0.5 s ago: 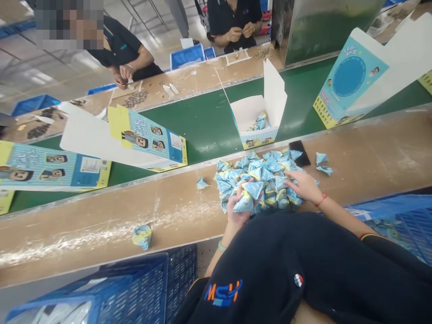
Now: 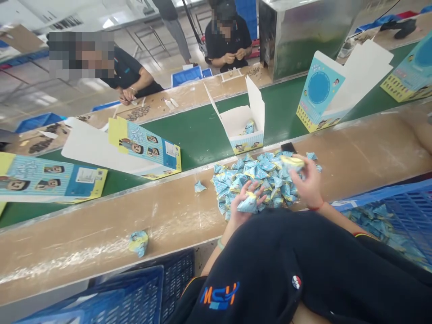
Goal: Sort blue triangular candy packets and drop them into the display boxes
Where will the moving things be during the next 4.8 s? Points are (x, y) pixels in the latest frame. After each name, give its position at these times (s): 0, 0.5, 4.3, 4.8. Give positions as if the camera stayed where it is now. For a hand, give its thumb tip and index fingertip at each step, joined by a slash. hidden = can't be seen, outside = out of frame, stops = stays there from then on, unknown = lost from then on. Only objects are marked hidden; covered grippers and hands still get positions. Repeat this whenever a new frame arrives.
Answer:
handful of blue triangular candy packets: (248, 202) (270, 203) hidden hidden
blue triangular candy packet: (292, 163) (306, 170) hidden hidden
left hand: (248, 198)/(251, 183) (269, 194)/(268, 187) (313, 289)/(316, 297) (304, 238)/(303, 238)
right hand: (285, 173)/(286, 161) (309, 175)/(308, 163) unknown

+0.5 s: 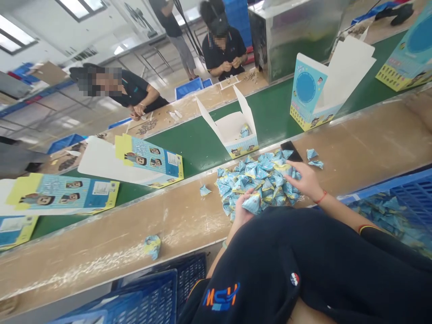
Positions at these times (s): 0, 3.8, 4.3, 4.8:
left hand: (251, 195)/(251, 188) (309, 287)/(312, 296) (297, 236)/(297, 236) (318, 241)/(322, 225)

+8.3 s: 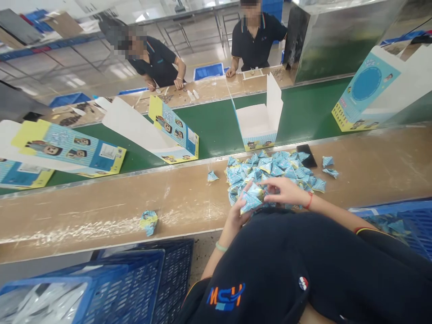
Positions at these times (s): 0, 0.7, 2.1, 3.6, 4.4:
handful of blue triangular candy packets: (251, 198) (259, 195) hidden (268, 133) (239, 103)
blue triangular candy packet: (284, 159) (307, 147) (366, 137) (302, 125) hidden
right hand: (265, 194)/(261, 184) (319, 157)/(310, 153) (359, 147)/(355, 137) (302, 126)/(302, 124) (254, 110)/(250, 117)

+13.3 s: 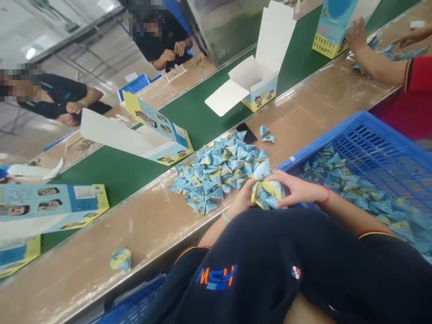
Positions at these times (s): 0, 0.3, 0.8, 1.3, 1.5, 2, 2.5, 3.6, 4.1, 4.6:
handful of blue triangular candy packets: (267, 191) (239, 185) (196, 187) (167, 184) (166, 180) (166, 170) (171, 168) hidden (168, 142) (171, 133)
blue triangular candy packet: hidden hidden (207, 157) (180, 116) (174, 117) (176, 130) (196, 138) (163, 124) (180, 110) (193, 122)
left hand: (255, 179)/(266, 176) (226, 182)/(238, 171) (182, 185)/(202, 170) (150, 182)/(177, 166) (149, 178)/(177, 163) (152, 166)/(179, 155) (156, 163)/(183, 154) unknown
right hand: (276, 209)/(262, 181) (245, 203)/(243, 175) (204, 147)/(205, 160) (174, 126)/(178, 112) (165, 125)/(170, 111) (175, 135)/(176, 125) (191, 134)/(193, 135) (155, 125)/(166, 125) (178, 114)/(178, 108) (191, 128)/(191, 120)

